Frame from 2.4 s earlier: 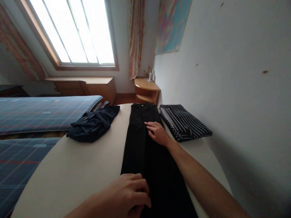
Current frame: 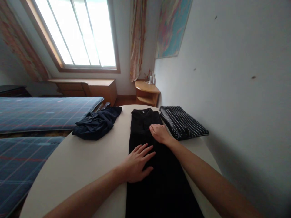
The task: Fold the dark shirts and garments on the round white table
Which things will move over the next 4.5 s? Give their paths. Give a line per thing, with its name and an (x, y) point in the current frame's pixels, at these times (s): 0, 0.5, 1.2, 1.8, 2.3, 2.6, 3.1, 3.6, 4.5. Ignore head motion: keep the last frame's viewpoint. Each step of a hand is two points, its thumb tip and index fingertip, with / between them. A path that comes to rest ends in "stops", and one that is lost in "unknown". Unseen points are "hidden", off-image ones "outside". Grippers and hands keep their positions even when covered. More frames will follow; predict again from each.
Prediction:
black collared shirt: (154, 161) (147, 150) (145, 144) (147, 148) (147, 147) (149, 150) (152, 153) stops
left hand: (150, 170)/(157, 153) (149, 172)/(157, 153) (153, 173)/(157, 153) (148, 172)/(157, 153) (148, 173)/(158, 152) (147, 159)/(153, 146) (148, 155)/(154, 155) (149, 153)/(153, 153) (146, 155)/(151, 140)
right hand: (150, 127)/(150, 131) (134, 113)/(134, 112) (132, 110)/(131, 111) (135, 112)/(138, 112) (136, 112)/(136, 111) (139, 114)/(139, 113) (138, 122)/(141, 124) (138, 120)/(140, 122) (142, 121)/(144, 122)

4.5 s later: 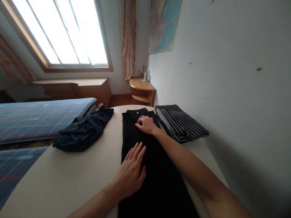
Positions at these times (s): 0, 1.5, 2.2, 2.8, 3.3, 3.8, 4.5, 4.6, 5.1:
black collared shirt: (147, 162) (145, 166) (145, 175) (145, 186) (144, 186) (145, 186) (145, 183) (145, 182) (144, 186)
right hand: (136, 124)/(138, 125) (143, 140)/(144, 129) (143, 151)/(143, 140) outside outside outside outside outside outside

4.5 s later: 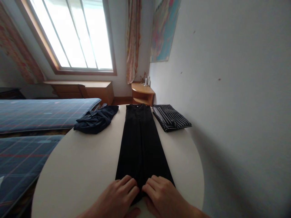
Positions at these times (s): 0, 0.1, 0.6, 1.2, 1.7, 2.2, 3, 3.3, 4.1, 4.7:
black collared shirt: (142, 151) (142, 150) (142, 151) (142, 143) (141, 141) (141, 168) (140, 159) (140, 165) (140, 166) (140, 162)
left hand: (135, 207)/(135, 199) (130, 200)/(134, 195) (121, 193)/(132, 198) (125, 140)/(134, 140) (128, 140)/(132, 140) (123, 170)/(128, 170) (127, 138)/(128, 138) (126, 145)/(127, 145) (127, 131)/(128, 130) (126, 126)/(127, 124)
right hand: (146, 196)/(145, 196) (147, 192)/(143, 191) (166, 192)/(154, 193) (159, 141)/(154, 140) (152, 140)/(150, 138) (156, 169)/(152, 169) (150, 137)/(148, 135) (151, 142)/(149, 140) (151, 131)/(151, 130) (150, 126)/(149, 124)

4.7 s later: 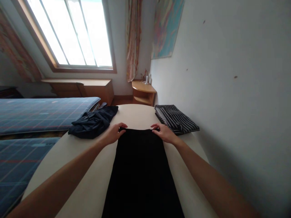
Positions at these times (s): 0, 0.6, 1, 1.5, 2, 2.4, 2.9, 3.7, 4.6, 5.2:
black collared shirt: (142, 173) (142, 168) (143, 164) (138, 163) (133, 159) (136, 152) (136, 148) (137, 155) (138, 154) (139, 154)
left hand: (126, 130)/(127, 128) (125, 130)/(126, 127) (142, 149)/(140, 136) (145, 160)/(141, 143) (133, 150)/(137, 135) (137, 144)/(143, 134) (146, 171)/(152, 152) (142, 154)/(144, 143) (137, 148)/(137, 134) (140, 144)/(138, 131)
right hand: (153, 130)/(151, 127) (153, 128)/(151, 128) (141, 140)/(137, 134) (145, 134)/(145, 129) (152, 142)/(158, 141) (144, 140)/(147, 131) (149, 138)/(150, 131) (159, 136)/(159, 128) (160, 133)/(157, 126) (160, 133)/(157, 127)

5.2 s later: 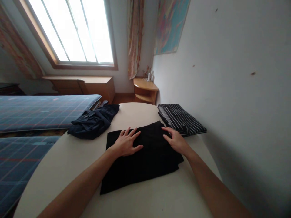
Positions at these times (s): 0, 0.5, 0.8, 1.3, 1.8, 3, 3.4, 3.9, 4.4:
black collared shirt: (141, 156) (142, 155) (140, 157) (137, 154) (122, 161) (125, 161) (136, 157) (148, 150) (151, 150)
left hand: (142, 146)/(140, 132) (144, 180)/(148, 155) (118, 145)/(117, 137) (110, 142)/(110, 137) (110, 141)/(108, 136) (115, 141)/(117, 132) (123, 144)/(124, 133) (138, 139)/(138, 128) (145, 152)/(144, 134)
right hand: (164, 135)/(161, 128) (164, 134)/(161, 128) (164, 134)/(161, 126) (151, 127)/(148, 119) (112, 146)/(111, 140) (99, 192)/(107, 155) (121, 184)/(121, 152) (151, 140)/(151, 134) (157, 136)/(159, 135)

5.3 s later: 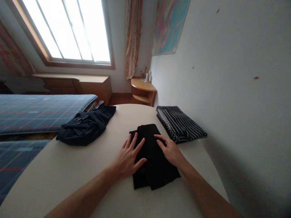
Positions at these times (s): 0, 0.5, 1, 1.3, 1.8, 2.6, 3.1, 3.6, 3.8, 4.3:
black collared shirt: (152, 157) (160, 140) (176, 109) (181, 112) (182, 119) (182, 123) stops
navy blue shirt: (86, 127) (86, 127) (86, 127) (86, 127) (86, 127) (86, 127) (86, 127) (95, 125) (115, 130) (127, 148)
left hand: (146, 159)/(145, 139) (135, 146)/(133, 133) (134, 146)/(133, 134) (134, 146)/(132, 134) (133, 145)/(132, 133) (134, 146)/(133, 135) (121, 136)/(119, 126) (106, 133)/(109, 129) (121, 145)/(124, 142) (116, 142)/(112, 136)
right hand: (158, 140)/(154, 135) (160, 124)/(154, 119) (174, 96)/(170, 92) (182, 101)/(178, 98) (183, 112)/(181, 112) (170, 113)/(173, 110) (147, 131)/(147, 125) (148, 133)/(147, 132) (150, 131)/(149, 126) (151, 133)/(151, 132)

